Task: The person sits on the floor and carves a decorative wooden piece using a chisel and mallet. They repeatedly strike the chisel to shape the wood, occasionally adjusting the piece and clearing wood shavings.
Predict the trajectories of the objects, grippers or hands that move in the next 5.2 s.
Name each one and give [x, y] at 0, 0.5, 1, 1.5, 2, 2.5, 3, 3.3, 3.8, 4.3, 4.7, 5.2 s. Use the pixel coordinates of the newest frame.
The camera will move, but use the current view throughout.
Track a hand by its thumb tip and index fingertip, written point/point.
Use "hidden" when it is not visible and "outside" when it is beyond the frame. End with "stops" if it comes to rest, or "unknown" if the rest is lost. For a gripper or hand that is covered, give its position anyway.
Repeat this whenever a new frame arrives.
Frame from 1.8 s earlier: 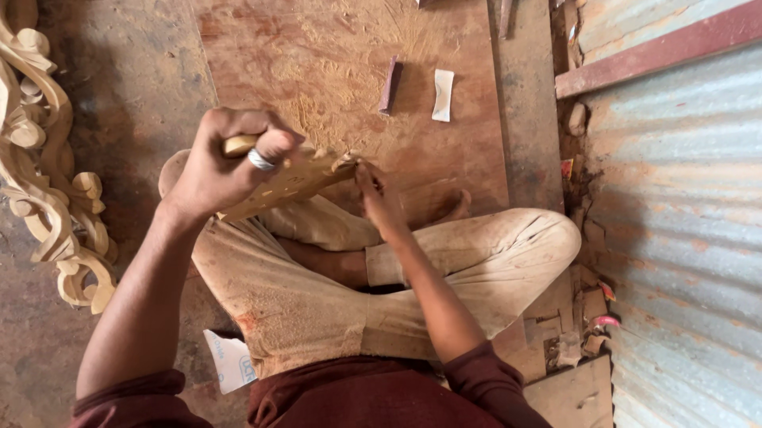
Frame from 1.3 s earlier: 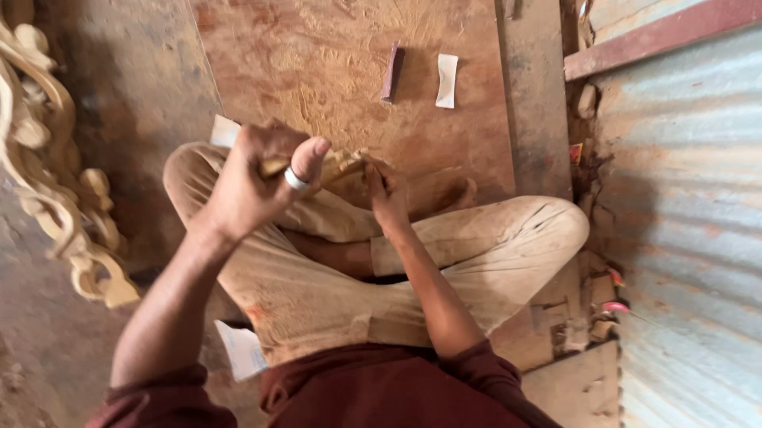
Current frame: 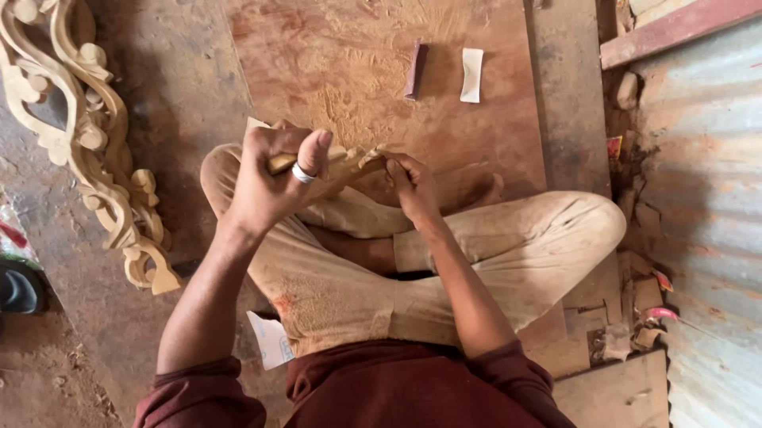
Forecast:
left hand: [328, 138]/[320, 171] [330, 137]/[317, 169] [328, 142]/[319, 174] [321, 138]/[315, 176] [321, 149]/[312, 177] [324, 150]/[311, 181] [324, 148]/[305, 181] [321, 146]/[313, 180] [321, 143]/[314, 178] [325, 145]/[317, 180] [324, 146]/[308, 179] [323, 149]/[307, 179]
right hand: [388, 161]/[379, 158] [390, 163]/[385, 157] [393, 164]/[387, 155] [395, 164]/[385, 158] [389, 162]/[387, 172] [390, 158]/[384, 157] [397, 159]/[391, 154] [396, 158]/[392, 154] [393, 159]/[388, 159] [393, 161]/[389, 168] [395, 160]/[387, 157] [394, 162]/[388, 161]

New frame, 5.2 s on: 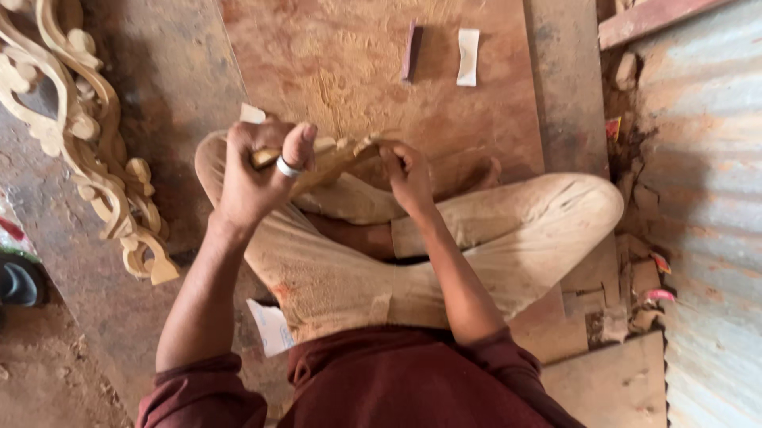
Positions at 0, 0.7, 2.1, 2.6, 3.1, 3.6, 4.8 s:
carved wooden panel: [321, 162] [319, 163] [326, 165] [323, 164] [320, 163] [321, 161] [341, 161]
left hand: [309, 132]/[294, 162] [306, 131]/[287, 153] [315, 132]/[308, 168] [309, 125]/[306, 160] [307, 132]/[302, 166] [307, 127]/[302, 165] [357, 115]/[339, 148]

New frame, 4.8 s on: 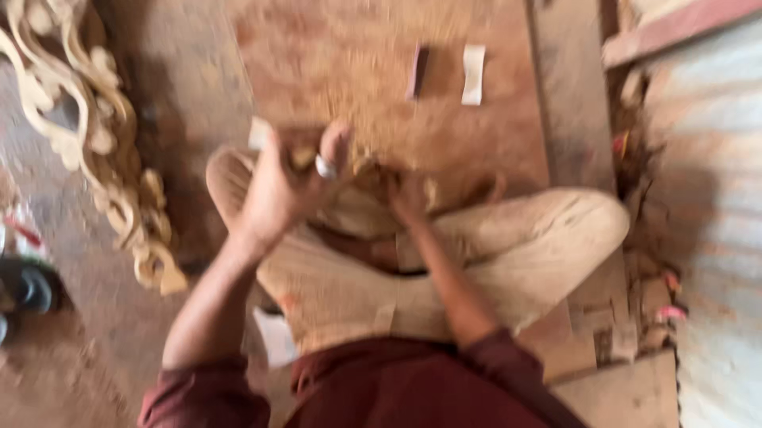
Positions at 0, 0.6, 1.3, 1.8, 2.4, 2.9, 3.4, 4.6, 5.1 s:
carved wooden panel: [339, 178] [333, 175] [325, 181] [323, 181] [323, 184] [325, 185] [322, 162] [291, 157] [291, 163]
folded maroon sandpaper strip: [418, 71] [418, 71] [418, 71] [418, 71] [418, 71] [418, 71] [411, 69] [363, 149] [362, 150]
folded maroon sandpaper strip: [386, 176] [384, 174] [377, 167] [383, 175] [384, 170] hidden hidden [436, 112] [436, 112]
left hand: [354, 135]/[338, 165] [341, 125]/[330, 166] [325, 125]/[320, 167] [325, 131]/[319, 173] [322, 139]/[320, 175] [324, 141]/[321, 178] [314, 146]/[306, 179] [258, 135]/[251, 170] [264, 170]/[246, 162]
right hand: [381, 164]/[376, 162] [380, 164]/[375, 159] [377, 166]/[370, 156] [380, 166]/[373, 158] [381, 164]/[376, 154] [399, 147]/[398, 138] [409, 70]/[424, 37] [363, 159]/[353, 131] [365, 161]/[353, 136]

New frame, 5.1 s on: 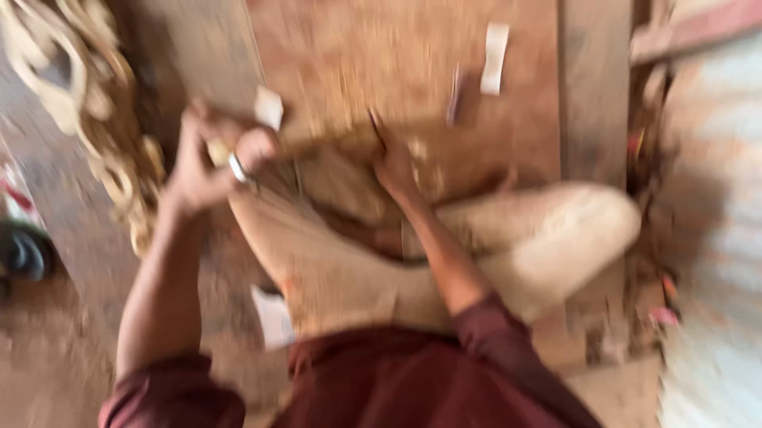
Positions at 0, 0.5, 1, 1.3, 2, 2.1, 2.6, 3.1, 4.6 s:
carved wooden panel: [304, 140] [299, 140] [298, 140] [296, 141] [304, 152] [310, 149] [327, 140] [322, 141] [329, 135]
folded maroon sandpaper strip: [377, 131] [366, 143] [360, 126] [356, 127] [384, 153] [385, 157] [394, 157] [395, 154] [427, 141]
left hand: [275, 145]/[256, 135] [268, 139]/[261, 160] [269, 131]/[259, 162] [273, 137]/[263, 168] [267, 139]/[268, 153] [271, 122]/[267, 131] [304, 88]/[278, 91] [250, 95]/[241, 105] [367, 122]/[362, 123]
right hand: [375, 142]/[365, 115] [376, 146]/[368, 122] [374, 141]/[364, 111] [369, 134]/[360, 107] [388, 162]/[387, 131] [385, 165]/[387, 136] [389, 165]/[396, 135] [387, 165]/[393, 131] [410, 143]/[415, 119]

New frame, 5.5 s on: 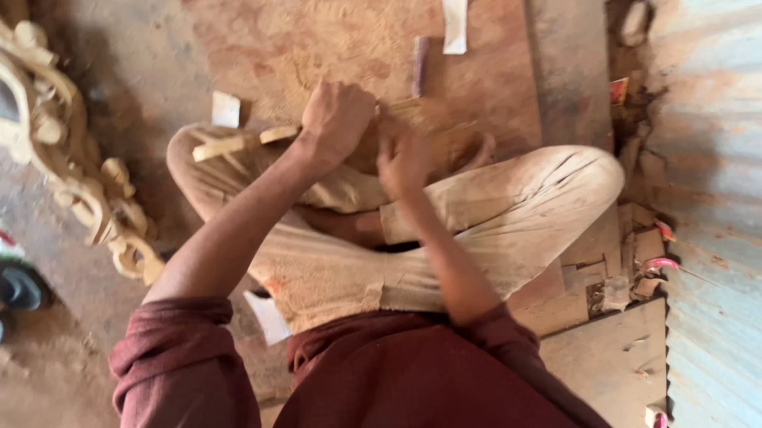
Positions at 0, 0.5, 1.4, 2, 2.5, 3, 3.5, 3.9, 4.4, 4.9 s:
carved wooden panel: [304, 131] [320, 131] [285, 115] [287, 114] [280, 112] stops
folded maroon sandpaper strip: [383, 122] [420, 112] [393, 108] [390, 108] [387, 107] [391, 105] [391, 104] [391, 103] [386, 108] [359, 117]
left hand: [344, 113]/[344, 116] [366, 117]/[364, 117] [324, 112]/[323, 118] [321, 109]/[318, 115] [322, 102]/[322, 105] [322, 103]/[321, 107] [323, 103]/[322, 105] [323, 103]/[323, 104] [325, 104]/[324, 107] [320, 104]/[317, 108]
right hand: [396, 127]/[394, 101] [411, 121]/[409, 102] [381, 118]/[381, 104] [372, 113]/[367, 103] [375, 110]/[377, 94] [373, 110]/[379, 96] [373, 112]/[367, 95] [373, 112]/[370, 98] [373, 112]/[373, 98] [366, 114]/[360, 98]

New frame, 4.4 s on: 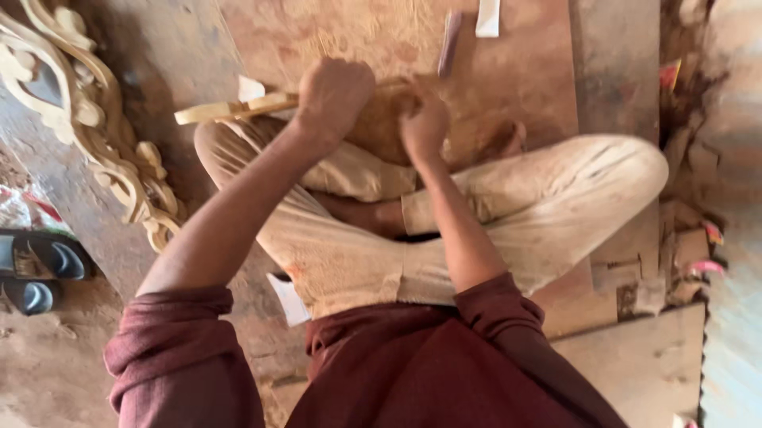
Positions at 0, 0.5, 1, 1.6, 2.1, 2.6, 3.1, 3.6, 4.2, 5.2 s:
folded maroon sandpaper strip: [413, 95] [384, 104] hidden hidden [403, 90] [402, 106] [381, 101] [405, 92] hidden hidden

